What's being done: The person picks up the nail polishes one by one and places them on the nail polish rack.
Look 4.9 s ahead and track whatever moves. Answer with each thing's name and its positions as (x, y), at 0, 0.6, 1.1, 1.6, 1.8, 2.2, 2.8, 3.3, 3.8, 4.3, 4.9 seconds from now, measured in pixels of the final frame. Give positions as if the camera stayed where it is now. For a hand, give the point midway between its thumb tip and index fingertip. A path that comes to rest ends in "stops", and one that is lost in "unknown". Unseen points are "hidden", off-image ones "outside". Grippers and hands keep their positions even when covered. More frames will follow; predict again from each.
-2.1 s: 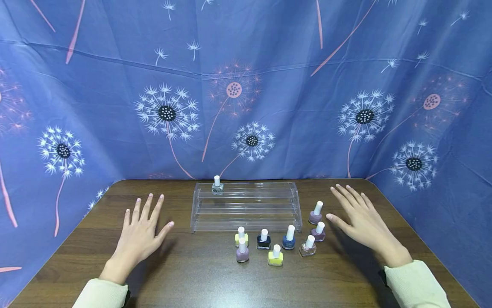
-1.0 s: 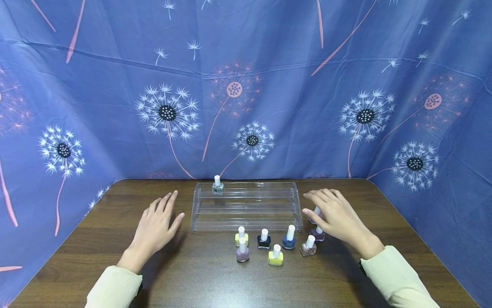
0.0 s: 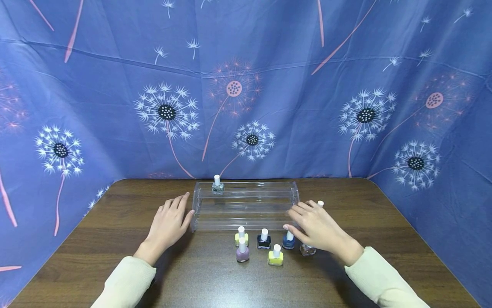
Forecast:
blue nail polish bottle: (289, 240) (289, 240) (289, 241) (289, 241) (289, 241) (289, 239) (288, 234) (285, 222) (282, 209) (278, 199) (271, 190)
right hand: (291, 224) (292, 234) (293, 235) (294, 235) (294, 235) (293, 233) (293, 227) (291, 216) (287, 203) (284, 192) (276, 182)

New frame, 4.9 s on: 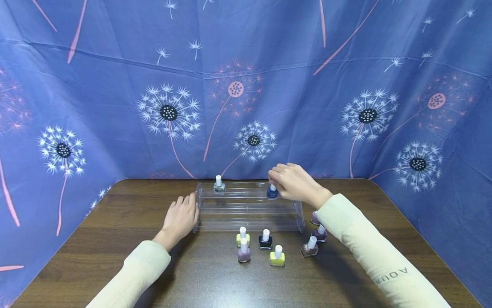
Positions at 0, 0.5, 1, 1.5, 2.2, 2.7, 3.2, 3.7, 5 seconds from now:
blue nail polish bottle: (273, 191) (266, 184) (259, 180) (253, 181) (249, 183) stops
right hand: (278, 182) (272, 175) (263, 172) (256, 173) (252, 177) (251, 176) (251, 176) (253, 171) (261, 194)

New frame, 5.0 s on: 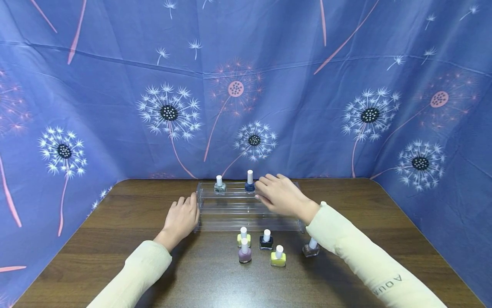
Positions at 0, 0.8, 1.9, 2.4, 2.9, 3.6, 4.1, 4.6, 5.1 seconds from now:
black nail polish bottle: (266, 241) (266, 241) (266, 241) (266, 241) (266, 241) (266, 237) (268, 226) (271, 213) (275, 200)
right hand: (262, 195) (266, 219) (268, 239) (267, 240) (268, 239) (270, 231) (273, 220) (277, 207) (283, 193)

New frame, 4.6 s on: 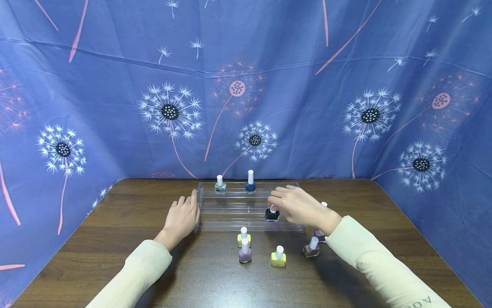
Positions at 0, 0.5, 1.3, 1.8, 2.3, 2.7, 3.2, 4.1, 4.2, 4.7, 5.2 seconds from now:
black nail polish bottle: (272, 213) (276, 200) (280, 184) (280, 182) (279, 187) stops
right hand: (278, 208) (284, 193) (288, 177) (286, 178) (285, 183) (284, 184) (284, 184) (281, 180) (280, 179) (277, 182) (272, 198)

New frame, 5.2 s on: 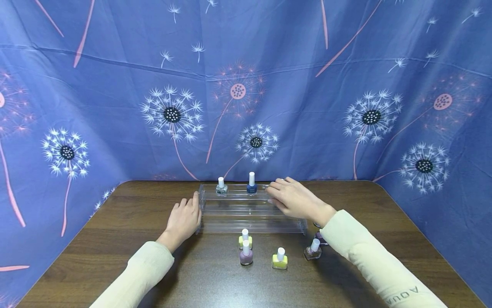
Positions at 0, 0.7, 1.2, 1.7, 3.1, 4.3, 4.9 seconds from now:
yellow nail polish bottle: (245, 240) (245, 240) (245, 240) (245, 240) (244, 240) (242, 227) (238, 218)
right hand: (273, 199) (264, 219) (256, 228) (249, 235) (250, 236) (250, 220) (244, 213)

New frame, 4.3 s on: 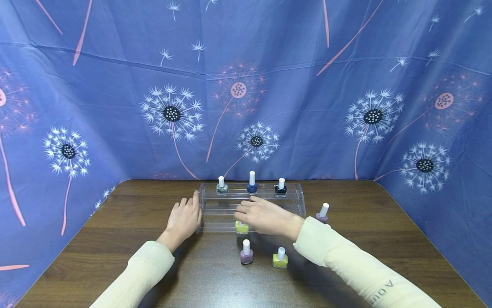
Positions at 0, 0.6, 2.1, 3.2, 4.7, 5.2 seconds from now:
yellow nail polish bottle: (242, 226) (238, 217) (225, 201) (221, 205) stops
right hand: (250, 220) (244, 212) (228, 195) (222, 200) (227, 198) (237, 208)

